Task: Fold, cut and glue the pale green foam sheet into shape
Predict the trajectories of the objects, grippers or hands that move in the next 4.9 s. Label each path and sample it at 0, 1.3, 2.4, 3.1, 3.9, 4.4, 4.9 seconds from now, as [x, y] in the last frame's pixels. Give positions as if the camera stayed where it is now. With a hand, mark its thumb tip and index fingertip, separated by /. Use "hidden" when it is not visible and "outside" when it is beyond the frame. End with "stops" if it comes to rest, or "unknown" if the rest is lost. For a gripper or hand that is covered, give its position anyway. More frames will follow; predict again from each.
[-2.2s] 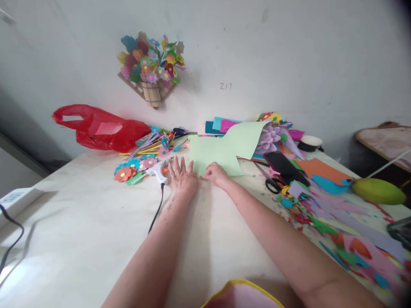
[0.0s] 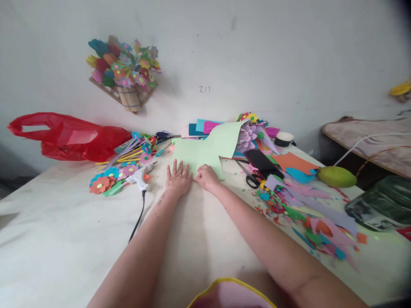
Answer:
right hand: [195, 177]/[198, 180] [208, 178]/[211, 181] [212, 177]/[214, 179] [215, 177]/[218, 179] [216, 177]/[224, 179] [216, 177]/[224, 176] [217, 177]/[225, 175]

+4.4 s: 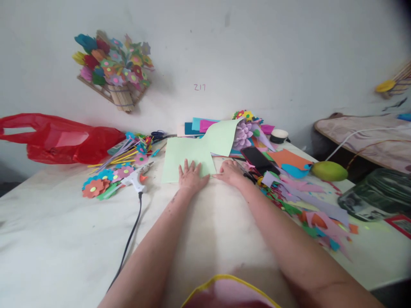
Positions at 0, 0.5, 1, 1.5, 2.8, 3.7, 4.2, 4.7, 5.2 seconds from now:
pale green foam sheet: [188, 157] [188, 157] [189, 159] [187, 160] [190, 162] [214, 164] [212, 171] [212, 171] [215, 171]
white hot glue gun: [134, 178] [134, 178] [134, 178] [134, 178] [134, 178] [134, 178] [134, 178] [127, 176] [175, 152]
left hand: [209, 175]/[200, 163] [201, 174]/[195, 165] [171, 177]/[167, 166] [189, 181]/[188, 179] [183, 176]/[183, 174] [184, 177]/[181, 179] [153, 174]/[144, 172] [139, 183]/[140, 173] [170, 163]/[164, 159]
right hand: [213, 176]/[221, 174] [214, 176]/[222, 173] [214, 176]/[220, 170] [211, 172]/[215, 170] [213, 156]/[208, 160] [202, 176]/[196, 191] [188, 188]/[191, 178] [182, 194]/[183, 182] [183, 168]/[178, 172]

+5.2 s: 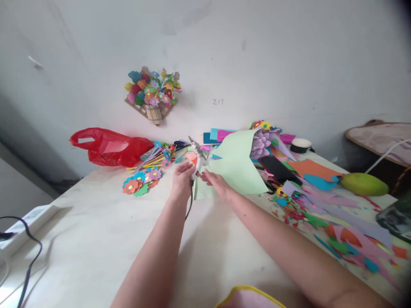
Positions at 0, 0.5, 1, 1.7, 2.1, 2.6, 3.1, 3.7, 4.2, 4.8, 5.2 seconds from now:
pale green foam sheet: [232, 175] [232, 175] [233, 177] [225, 198] [224, 204] [223, 207] stops
white hot glue gun: [198, 158] [219, 162] [221, 161] [215, 162] [213, 160] [215, 164] stops
left hand: [194, 167]/[189, 164] [206, 173]/[203, 173] [194, 183]/[195, 183] [188, 185]/[189, 181] [186, 183]/[191, 182] [190, 180]/[191, 180] stops
right hand: [205, 172]/[199, 176] [212, 163]/[210, 160] [211, 163]/[212, 164] [208, 167]/[209, 167] [205, 163]/[207, 164] [209, 170]/[210, 171] [211, 169]/[215, 173] [211, 169]/[215, 173] [210, 169]/[215, 174] [212, 167]/[215, 174] [211, 166]/[214, 174]

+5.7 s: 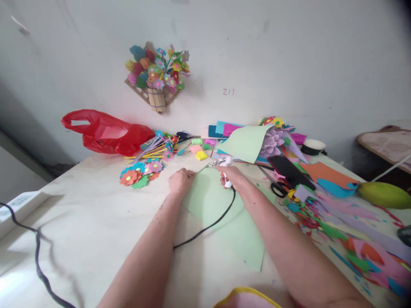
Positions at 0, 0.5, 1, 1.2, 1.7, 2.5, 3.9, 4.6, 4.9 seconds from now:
white hot glue gun: [224, 162] [226, 160] [226, 160] [226, 161] [223, 162] [223, 162] [220, 165] [216, 166] [215, 167]
left hand: [193, 175]/[195, 174] [194, 175]/[195, 174] [194, 175]/[194, 174] [194, 175]/[194, 174] [194, 175]/[195, 174] [180, 186]/[178, 185] stops
right hand: [215, 166]/[221, 173] [217, 163]/[219, 170] [218, 162]/[220, 171] [217, 164]/[220, 172] [215, 167]/[218, 172] [215, 165]/[218, 174] [211, 168]/[215, 176] [206, 170]/[211, 181] [206, 171]/[211, 180]

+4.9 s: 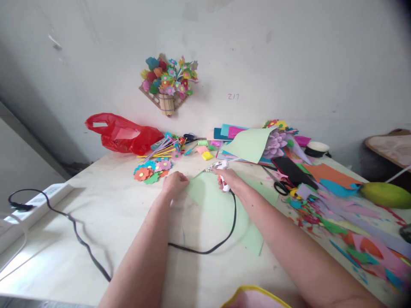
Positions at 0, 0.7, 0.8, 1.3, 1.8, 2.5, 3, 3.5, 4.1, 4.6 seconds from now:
white hot glue gun: [221, 165] [218, 166] [220, 165] [221, 165] [216, 167] [219, 166] [218, 166] [214, 169] [209, 172] [205, 174]
left hand: [186, 183]/[186, 182] [186, 183]/[186, 183] [186, 183]/[186, 183] [182, 186]/[182, 186] [182, 185]/[181, 185] [182, 185]/[181, 186] [178, 188]/[178, 188] stops
right hand: [212, 168]/[217, 177] [210, 170]/[214, 177] [212, 169]/[215, 177] [213, 169]/[216, 178] [208, 171]/[211, 179] [211, 170]/[215, 179] [210, 171]/[214, 180] [206, 173]/[211, 182] [201, 177]/[205, 184] [197, 179]/[201, 185]

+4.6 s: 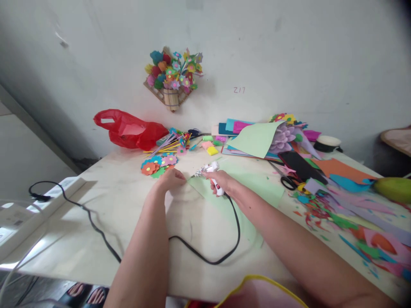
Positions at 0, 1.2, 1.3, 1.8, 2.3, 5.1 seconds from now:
white hot glue gun: [211, 169] [208, 171] [209, 170] [223, 162] [222, 162] [124, 171]
left hand: [184, 182]/[184, 182] [183, 183]/[184, 182] [183, 183]/[184, 182] [183, 183]/[183, 182] [182, 183]/[183, 183] [154, 149]/[151, 150]
right hand: [203, 173]/[207, 180] [200, 176]/[205, 183] [201, 176]/[206, 182] [214, 166]/[218, 176] [214, 166]/[217, 175] [216, 160]/[213, 158]

